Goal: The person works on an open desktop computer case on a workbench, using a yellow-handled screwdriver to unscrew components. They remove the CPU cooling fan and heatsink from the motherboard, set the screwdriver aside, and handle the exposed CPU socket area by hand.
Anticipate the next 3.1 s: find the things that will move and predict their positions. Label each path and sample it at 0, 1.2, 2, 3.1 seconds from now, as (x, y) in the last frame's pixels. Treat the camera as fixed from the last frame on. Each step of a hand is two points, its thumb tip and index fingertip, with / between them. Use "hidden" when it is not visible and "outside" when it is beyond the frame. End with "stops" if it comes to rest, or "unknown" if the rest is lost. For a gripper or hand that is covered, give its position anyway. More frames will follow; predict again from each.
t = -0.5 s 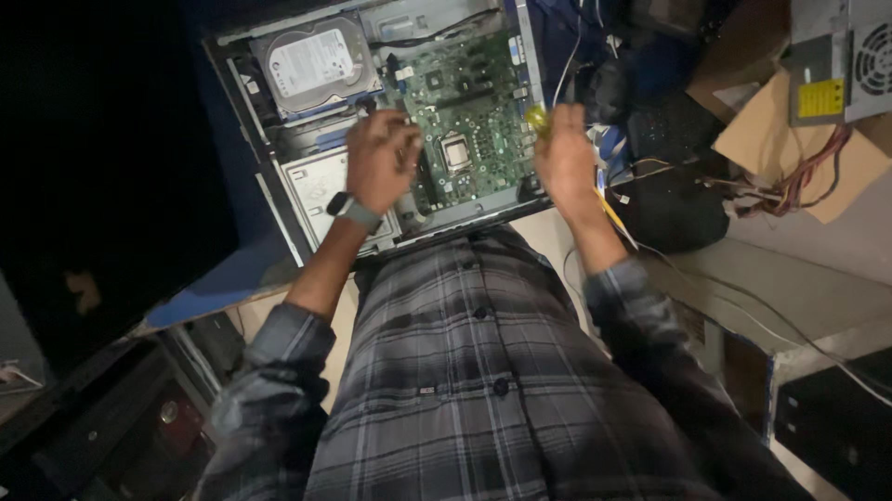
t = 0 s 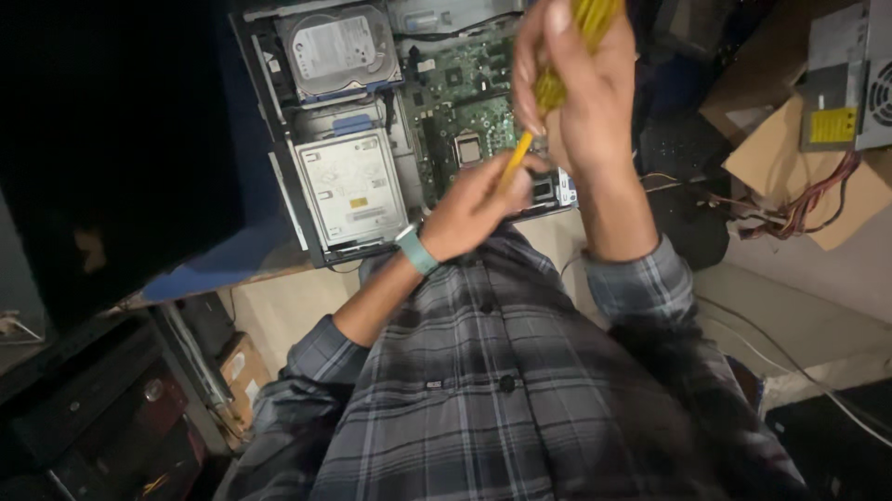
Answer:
yellow-handled screwdriver: (530, 135) (318, 144) (325, 152) (318, 143)
left hand: (522, 189)/(531, 167) (322, 175)/(317, 169) (340, 195)/(323, 178) (426, 122)/(438, 109)
right hand: (555, 23)/(535, 55) (430, 163)/(443, 157) (426, 152)/(442, 154) (447, 239)/(453, 207)

